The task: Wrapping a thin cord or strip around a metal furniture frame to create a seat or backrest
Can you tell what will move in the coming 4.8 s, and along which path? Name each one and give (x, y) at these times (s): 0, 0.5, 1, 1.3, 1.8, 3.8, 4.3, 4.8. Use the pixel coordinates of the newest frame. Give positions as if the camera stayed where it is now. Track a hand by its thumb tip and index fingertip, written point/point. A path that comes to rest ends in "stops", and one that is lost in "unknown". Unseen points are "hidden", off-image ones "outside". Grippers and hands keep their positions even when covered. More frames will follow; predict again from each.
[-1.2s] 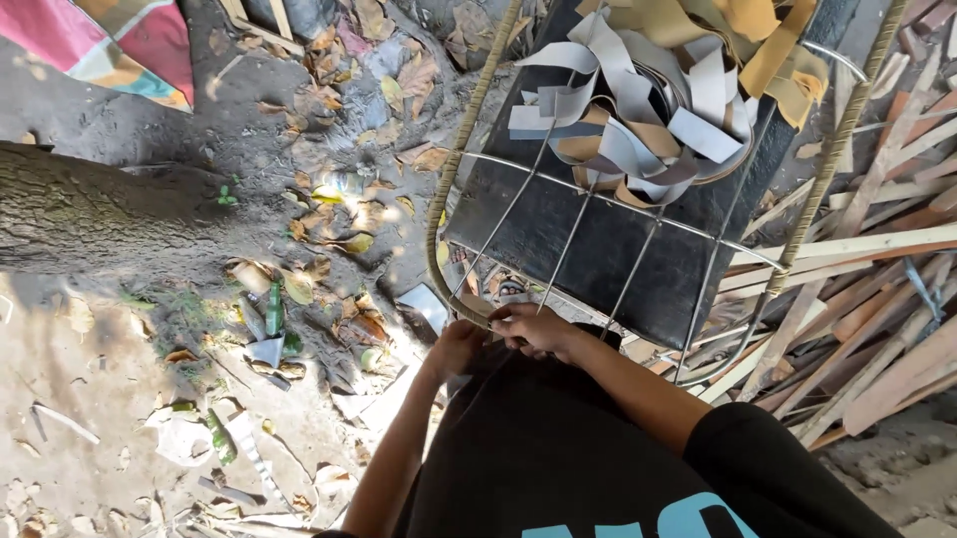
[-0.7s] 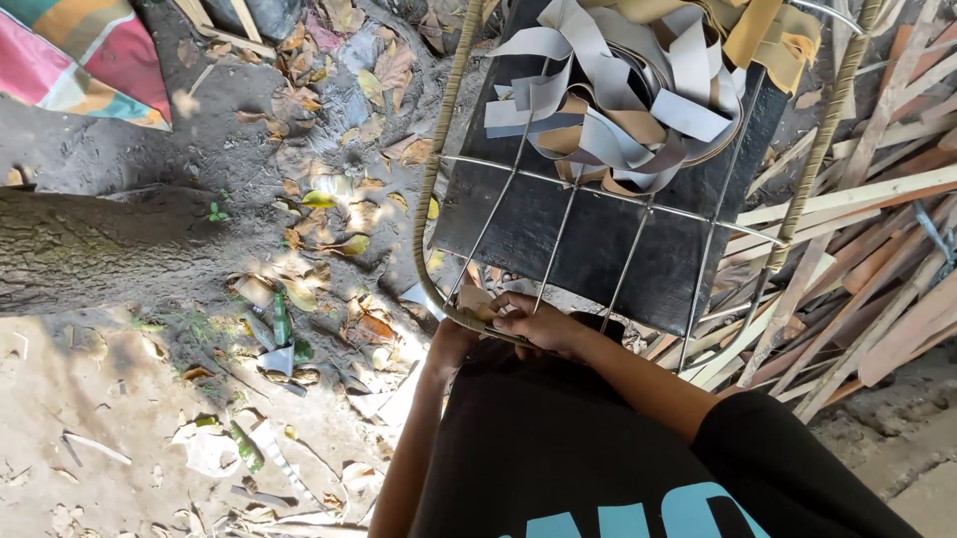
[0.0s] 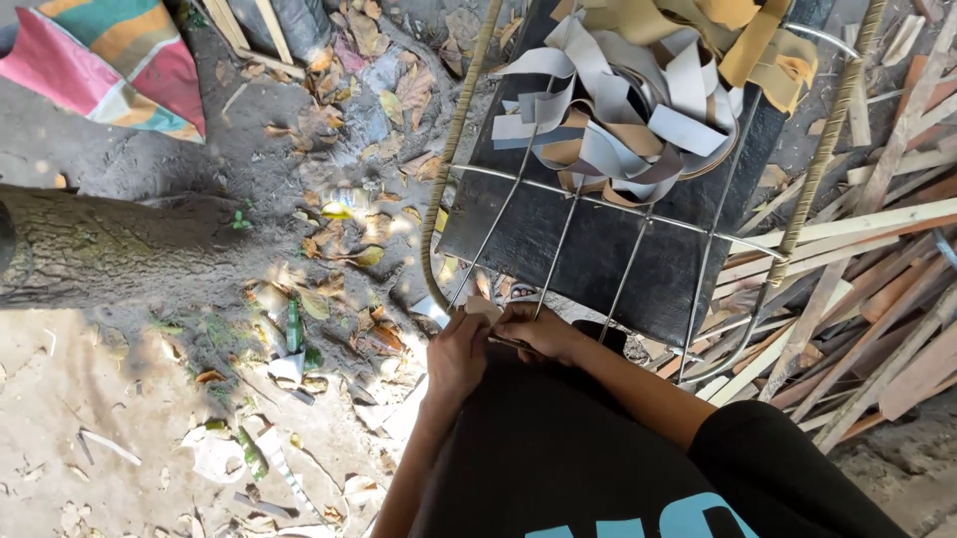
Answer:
long tan strip: hidden (617, 4) (617, 4) (617, 4) outside outside (398, 191) (415, 337)
left hand: (487, 328)/(487, 326) (486, 339)/(490, 338) (594, 195)/(593, 192) (750, 80)/(761, 73) (737, 0)/(745, 3) outside (127, 94)/(146, 87) (473, 347)/(471, 347)
right hand: (495, 330)/(497, 327) (486, 326)/(484, 332) (487, 334)/(483, 333) (484, 330)/(476, 330) (493, 328)/(484, 325) stops

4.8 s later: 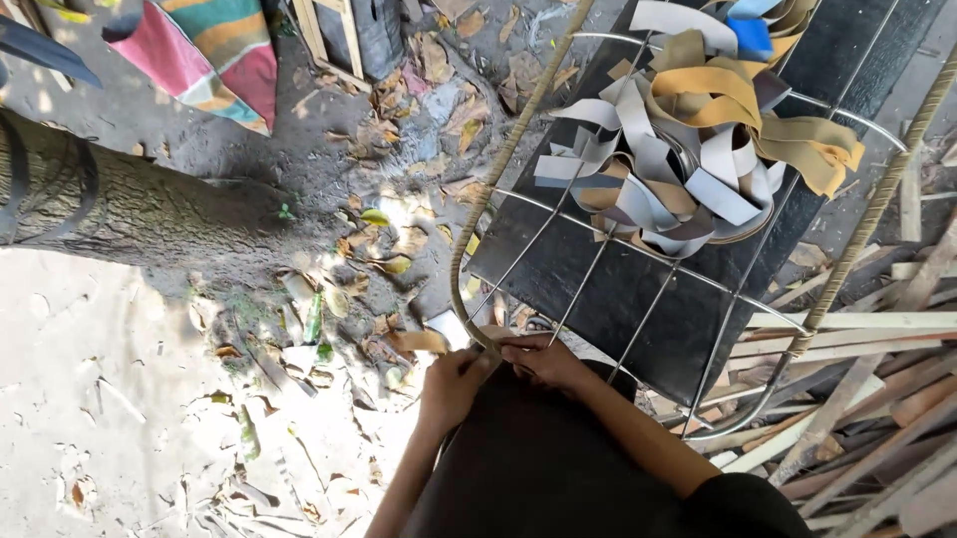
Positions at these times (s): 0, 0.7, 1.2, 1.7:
long tan strip: (434, 344) (494, 349) (486, 362) (510, 338)
left hand: (486, 362)/(485, 363) (495, 352)/(491, 357) (470, 371)/(462, 373) (489, 336)/(483, 333)
right hand: (501, 351)/(496, 339) (503, 348)/(497, 346) (505, 353)/(503, 359) (505, 355)/(502, 355)

